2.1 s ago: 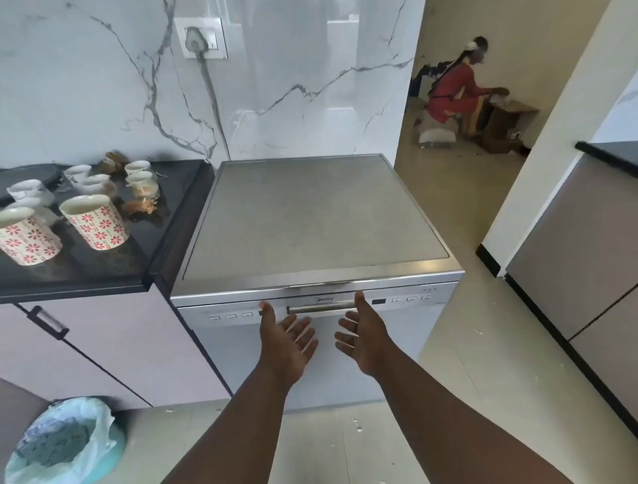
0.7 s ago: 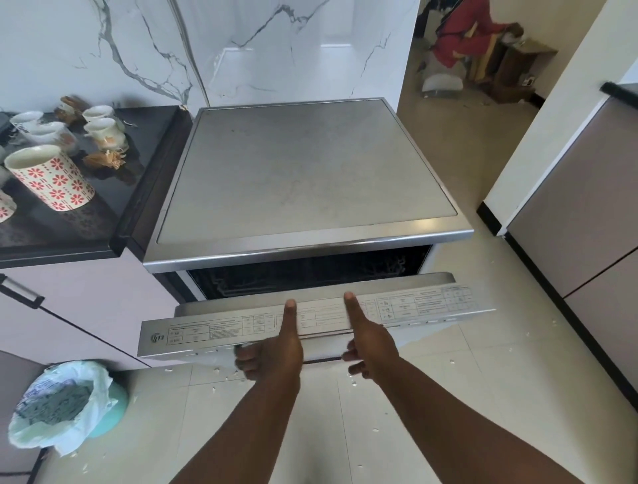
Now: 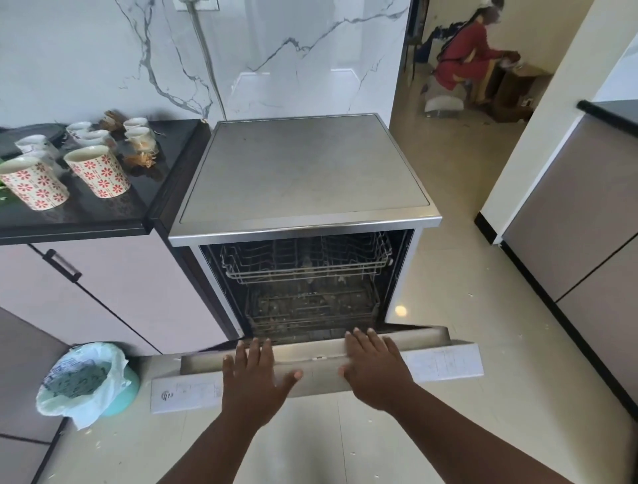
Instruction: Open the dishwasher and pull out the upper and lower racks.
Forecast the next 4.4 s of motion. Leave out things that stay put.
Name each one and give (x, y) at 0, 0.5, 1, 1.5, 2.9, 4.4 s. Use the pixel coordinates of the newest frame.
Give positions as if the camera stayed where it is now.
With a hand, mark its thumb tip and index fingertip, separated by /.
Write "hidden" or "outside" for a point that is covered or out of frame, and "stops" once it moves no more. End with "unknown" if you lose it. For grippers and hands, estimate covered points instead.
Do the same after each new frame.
steel dishwasher door: (317, 361) (321, 410) (323, 430) (323, 427) (327, 450) (327, 450)
left hand: (301, 365)/(269, 345) outside/(271, 462) outside outside (272, 455)/(262, 432) (284, 346)/(274, 322)
right hand: (343, 364)/(348, 331) outside outside outside (333, 426)/(334, 396) (345, 337)/(345, 318)

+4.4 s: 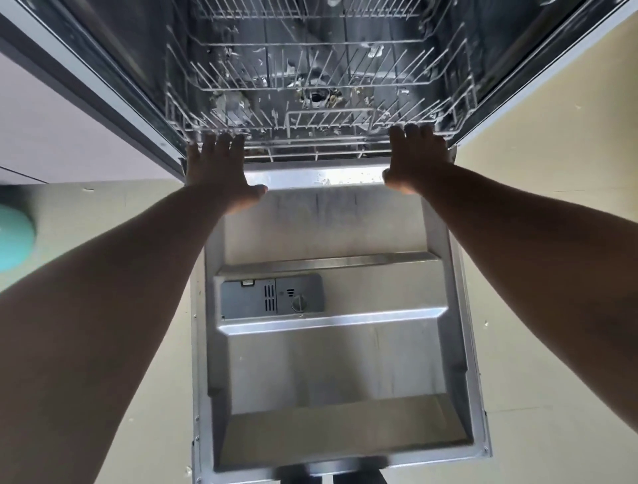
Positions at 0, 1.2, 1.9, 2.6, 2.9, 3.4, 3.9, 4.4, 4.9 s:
lower wire dishwasher rack: (319, 75) (332, 266) (336, 297) stops
upper wire dishwasher rack: outside outside outside outside outside (346, 122) (349, 219) (384, 209) (391, 126)
left hand: (263, 186)/(238, 131) (269, 429)/(253, 401) (300, 367)/(254, 296) outside (213, 44)/(192, 118) (272, 447)/(232, 443) outside unknown
right hand: (391, 172)/(395, 132) (412, 432)/(407, 426) (408, 331)/(410, 300) outside (510, 53)/(489, 132) (583, 450)/(573, 468) outside unknown

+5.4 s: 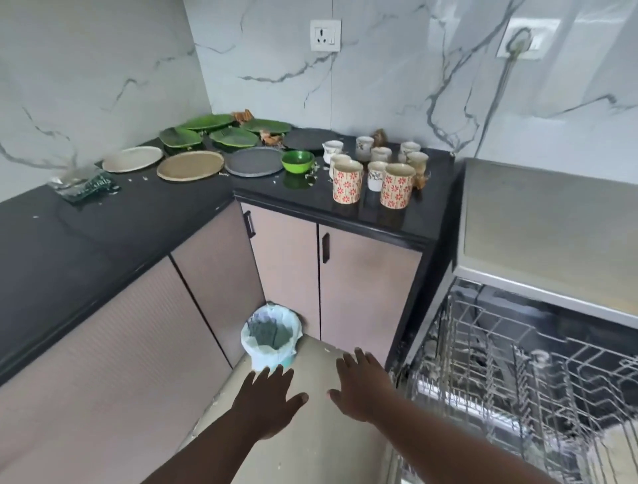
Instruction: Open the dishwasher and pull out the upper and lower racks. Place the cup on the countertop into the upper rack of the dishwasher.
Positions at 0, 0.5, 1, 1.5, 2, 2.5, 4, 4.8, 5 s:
red floral mug: (347, 182) (347, 182) (347, 182) (345, 181) (377, 170) (473, 223) (482, 339) (473, 331) (473, 331)
red floral mug: (397, 186) (397, 186) (397, 186) (396, 182) (419, 168) (521, 265) (467, 364) stops
left hand: (307, 396)/(292, 364) (284, 257)/(292, 252) (335, 191)/(325, 175) (359, 186)/(339, 170) (380, 174)/(379, 151) (463, 211)/(483, 216) (493, 349)/(500, 328) (479, 347)/(475, 333) (466, 340)/(458, 326)
right hand: (329, 385)/(340, 352) (316, 267)/(333, 246) (368, 187)/(393, 175) (376, 183)/(415, 174) (400, 166)/(427, 161) (508, 250)/(513, 267) (481, 352)/(457, 363) (482, 352)/(513, 370) (463, 340)/(489, 354)

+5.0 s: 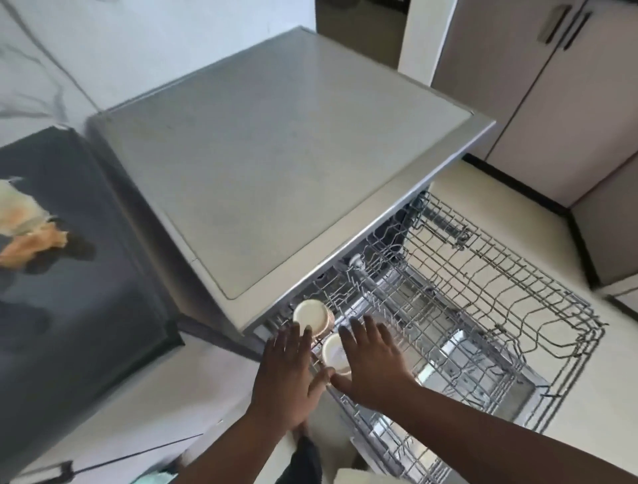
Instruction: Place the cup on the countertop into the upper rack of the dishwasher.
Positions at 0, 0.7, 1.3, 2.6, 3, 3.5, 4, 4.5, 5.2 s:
small white cup with branch pattern: outside outside outside outside (257, 403) (388, 386) (378, 395) (377, 394) (365, 393)
small white cup with dark pattern: outside outside outside outside (338, 394) (427, 429) (398, 421) (392, 420) (391, 430)
left hand: (329, 365)/(303, 341) outside/(20, 445) outside outside (284, 450)/(260, 356) (399, 412)/(385, 356) (382, 409)/(389, 366) (385, 411)/(390, 363) (393, 377)/(382, 347)
right hand: (327, 369)/(348, 333) outside/(57, 438) outside outside (322, 373)/(343, 356) (412, 401)/(416, 422) (384, 404)/(394, 425) (402, 387)/(403, 427) (385, 363)/(404, 309)

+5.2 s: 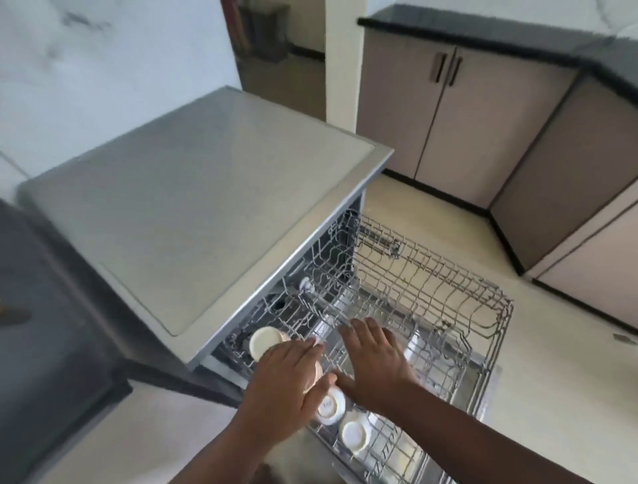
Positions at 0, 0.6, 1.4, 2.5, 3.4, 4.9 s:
small white cup with branch pattern: outside outside outside outside (229, 363) (299, 304)
small white cup with pink motif: outside outside outside outside (353, 342) (315, 333)
left hand: (331, 374)/(323, 351) outside outside outside (217, 375)/(252, 340) (312, 309)/(284, 288)
right hand: (327, 365)/(338, 314) outside/(34, 433) outside outside (359, 340)/(324, 325) (309, 337)/(319, 314)

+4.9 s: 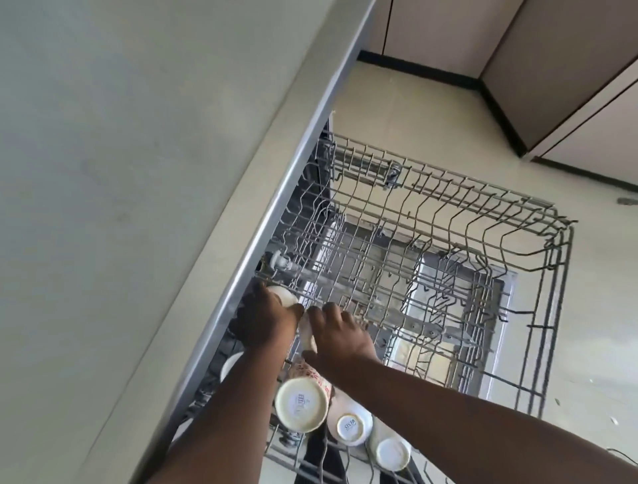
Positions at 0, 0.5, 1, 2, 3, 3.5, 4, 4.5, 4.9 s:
small white cup with branch pattern: (281, 298) (279, 298) (278, 297) (276, 296) (271, 333) (271, 333) hidden hidden hidden
small white cup with pink motif: (313, 339) (308, 322) (307, 317) (307, 318) (248, 479) outside hidden hidden hidden
left hand: (301, 301)/(253, 280) (304, 298)/(252, 280) (285, 278)/(265, 285) (287, 286)/(266, 285) outside/(239, 456) outside unknown
right hand: (306, 349)/(312, 308) (297, 340)/(310, 298) (288, 337)/(315, 293) (293, 333)/(314, 289) outside/(257, 382) outside unknown

